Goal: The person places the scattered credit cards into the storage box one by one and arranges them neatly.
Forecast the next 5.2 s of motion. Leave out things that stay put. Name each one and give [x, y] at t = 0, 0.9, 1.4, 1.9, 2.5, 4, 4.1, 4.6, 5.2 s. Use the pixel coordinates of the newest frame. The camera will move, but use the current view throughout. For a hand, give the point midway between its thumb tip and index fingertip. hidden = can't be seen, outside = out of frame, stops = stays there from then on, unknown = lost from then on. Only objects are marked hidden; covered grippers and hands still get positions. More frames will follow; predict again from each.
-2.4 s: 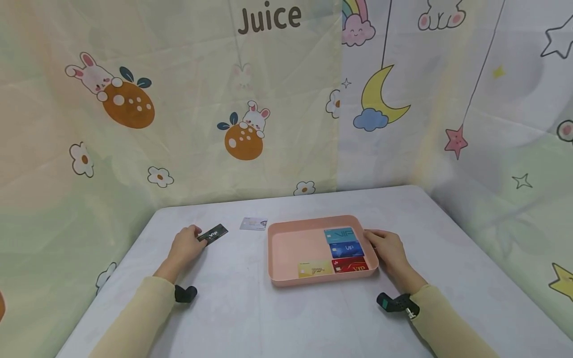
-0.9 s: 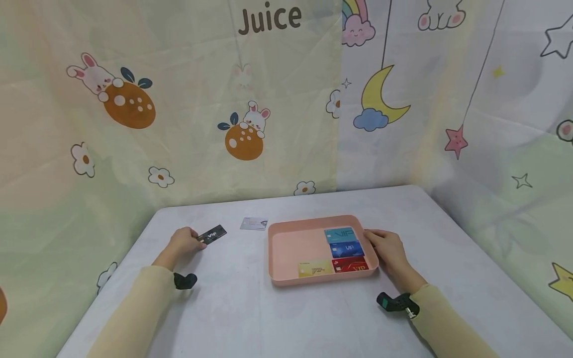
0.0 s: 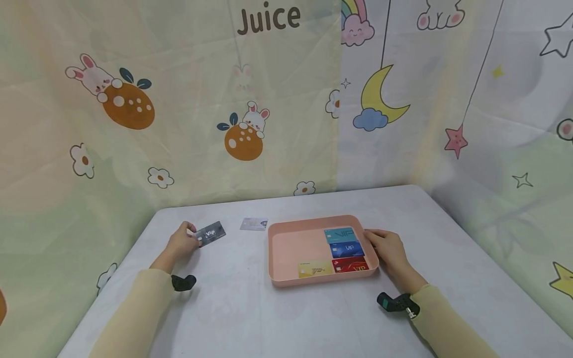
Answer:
black VIP card: [210, 234] [218, 228] [229, 223] [245, 222] [264, 225] [304, 238] [306, 239] [311, 246] [315, 253]
left hand: [196, 239] [205, 232] [216, 227] [231, 225] [249, 223] [291, 232] [294, 234] [299, 240] [304, 244]

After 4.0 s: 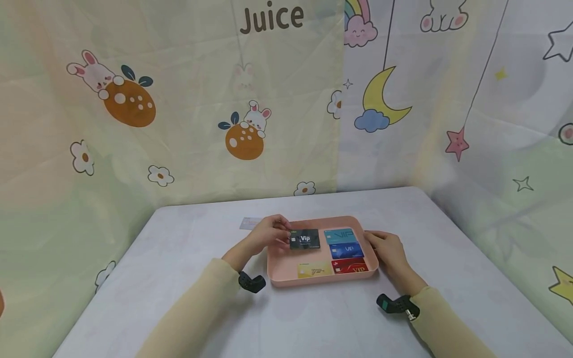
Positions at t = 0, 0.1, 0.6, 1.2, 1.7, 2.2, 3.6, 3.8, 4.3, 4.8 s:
black VIP card: [304, 239] [306, 240] [311, 247] [315, 253] stops
left hand: [291, 232] [294, 234] [299, 241] [304, 244] [303, 240] [287, 221] [246, 226] [246, 227] [244, 228] [243, 222]

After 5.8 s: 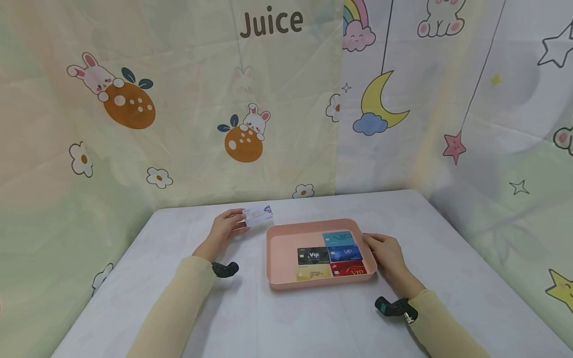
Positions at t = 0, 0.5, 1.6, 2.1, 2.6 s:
white card with purple marking: [258, 216] [272, 213] [304, 232] [308, 235] [310, 236]
left hand: [245, 214] [259, 212] [292, 225] [295, 230] [294, 234]

